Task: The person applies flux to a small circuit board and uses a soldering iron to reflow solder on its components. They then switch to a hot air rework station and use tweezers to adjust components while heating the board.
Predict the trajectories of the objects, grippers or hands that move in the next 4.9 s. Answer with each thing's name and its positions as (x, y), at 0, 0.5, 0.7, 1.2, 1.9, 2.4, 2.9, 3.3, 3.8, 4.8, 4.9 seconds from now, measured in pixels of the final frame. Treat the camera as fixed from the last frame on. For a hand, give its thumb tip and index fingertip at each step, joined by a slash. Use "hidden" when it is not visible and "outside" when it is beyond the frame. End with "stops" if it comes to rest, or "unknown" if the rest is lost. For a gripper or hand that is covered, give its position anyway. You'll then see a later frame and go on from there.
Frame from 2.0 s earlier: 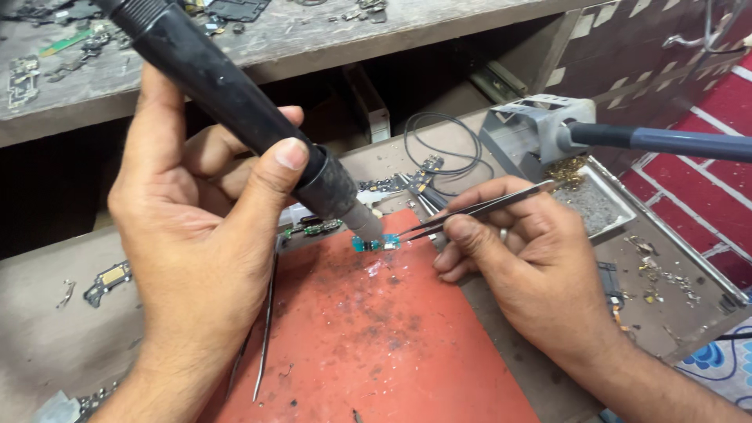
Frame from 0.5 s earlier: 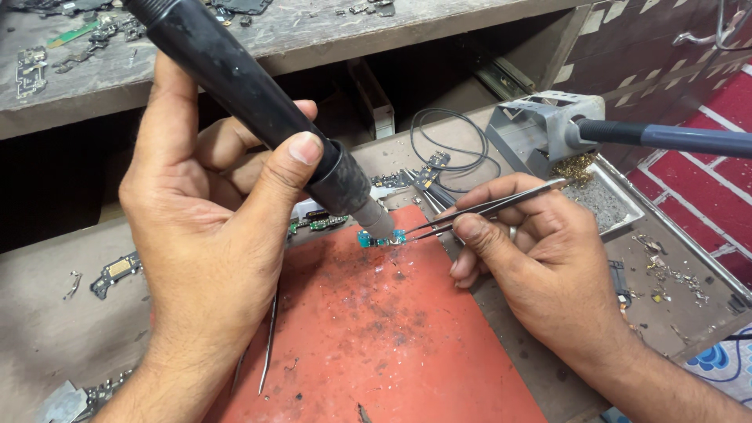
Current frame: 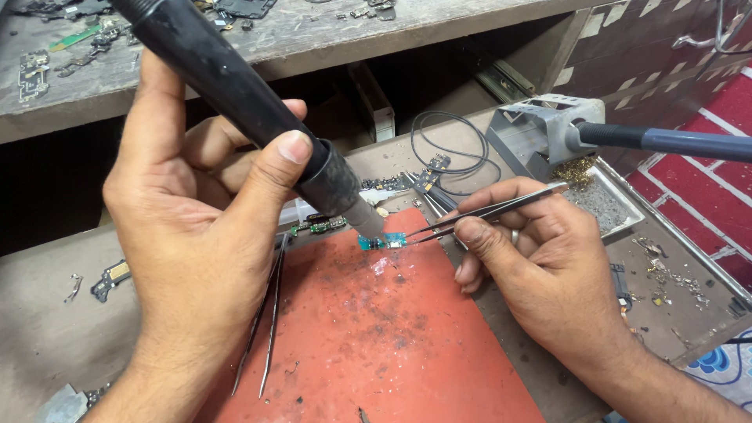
black hot air gun handpiece: (243, 100) (248, 101) (257, 103) (246, 99) (261, 103) (257, 99) (249, 97) (247, 98) stops
left hand: (299, 146)/(178, 27) (309, 147)/(188, 27) (314, 149)/(191, 32) (306, 146)/(182, 24) (318, 148)/(196, 29) (318, 148)/(194, 26) (312, 147)/(187, 22) (308, 146)/(191, 26) (308, 147)/(187, 25) (304, 145)/(180, 20) (306, 146)/(180, 19)

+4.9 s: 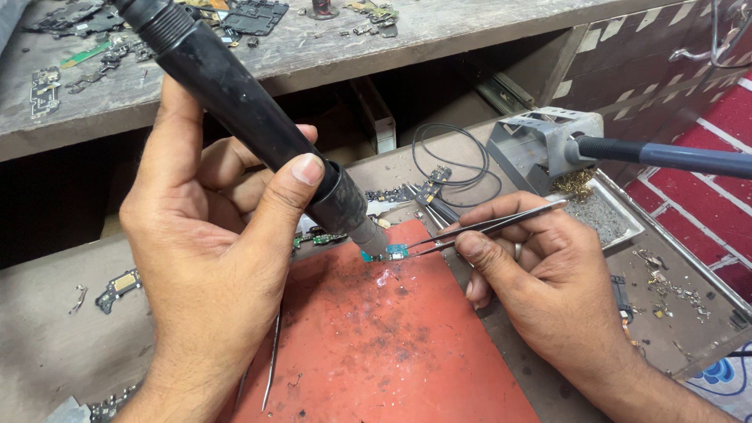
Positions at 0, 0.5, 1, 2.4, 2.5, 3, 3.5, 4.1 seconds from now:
black hot air gun handpiece: (251, 116) (251, 116) (267, 119) (271, 124) (268, 123) (261, 122) (256, 120) (251, 119)
left hand: (311, 165)/(192, 46) (311, 164)/(195, 48) (325, 169)/(205, 50) (327, 174)/(210, 55) (327, 172)/(212, 50) (322, 174)/(201, 52) (312, 170)/(197, 52) (310, 169)/(191, 48)

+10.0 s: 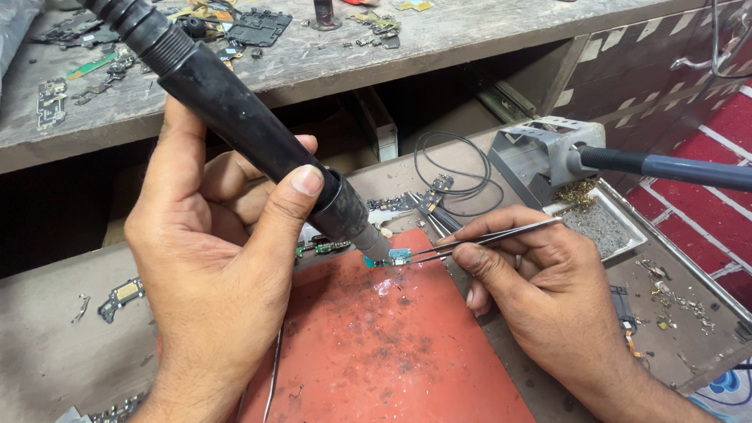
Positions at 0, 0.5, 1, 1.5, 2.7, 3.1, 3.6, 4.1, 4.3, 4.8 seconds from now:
black hot air gun handpiece: (254, 128) (255, 127) (278, 129) (280, 130) (269, 126) (260, 127) stops
straight metal tweezers: (483, 239) (484, 236) (495, 227) (493, 231) (489, 233) (489, 233) (485, 234) (484, 235) (484, 234) (489, 232)
left hand: (310, 173)/(199, 58) (313, 171)/(202, 57) (332, 178)/(219, 60) (337, 184)/(220, 63) (328, 175)/(213, 55) (315, 172)/(200, 57) (319, 172)/(209, 59) stops
right hand: (465, 254)/(459, 241) (466, 251)/(461, 240) (477, 239)/(474, 224) (474, 246)/(471, 230) (472, 247)/(469, 237) (470, 248)/(466, 233) (466, 247)/(461, 236) (463, 251)/(457, 238) (466, 248)/(460, 237) (466, 249)/(464, 235)

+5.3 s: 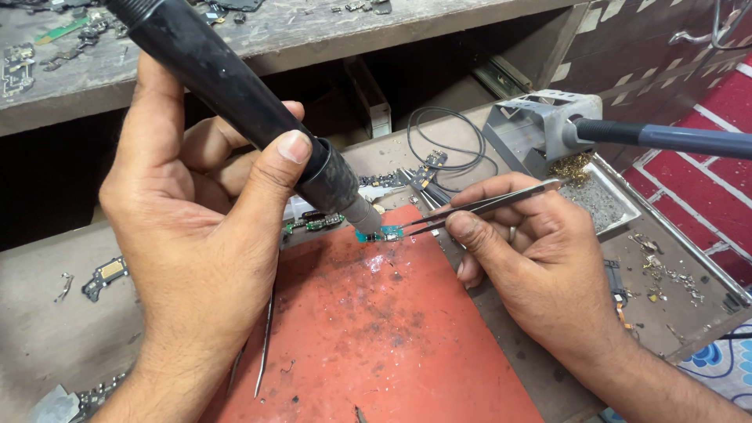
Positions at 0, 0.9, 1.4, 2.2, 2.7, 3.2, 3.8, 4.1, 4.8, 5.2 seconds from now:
black hot air gun handpiece: (240, 99) (236, 93) (236, 92) (233, 89) stops

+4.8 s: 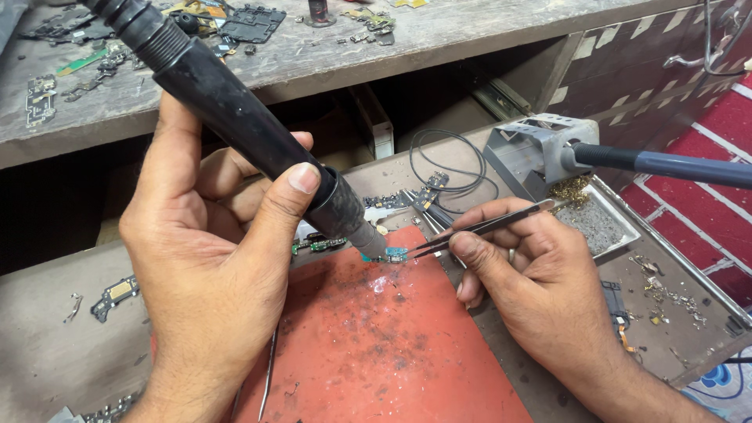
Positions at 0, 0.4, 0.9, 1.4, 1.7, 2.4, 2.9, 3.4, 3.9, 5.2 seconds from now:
straight metal tweezers: (483, 227) (483, 229) (483, 229) (492, 228) (504, 225) (485, 227) stops
right hand: (461, 244)/(459, 232) (460, 244)/(457, 234) (461, 244)/(458, 233) (471, 238)/(467, 228) (483, 233)/(487, 208) (467, 243)/(467, 225) (466, 241)/(468, 224) (468, 240)/(470, 222) (467, 240)/(469, 224) (464, 239)/(464, 232)

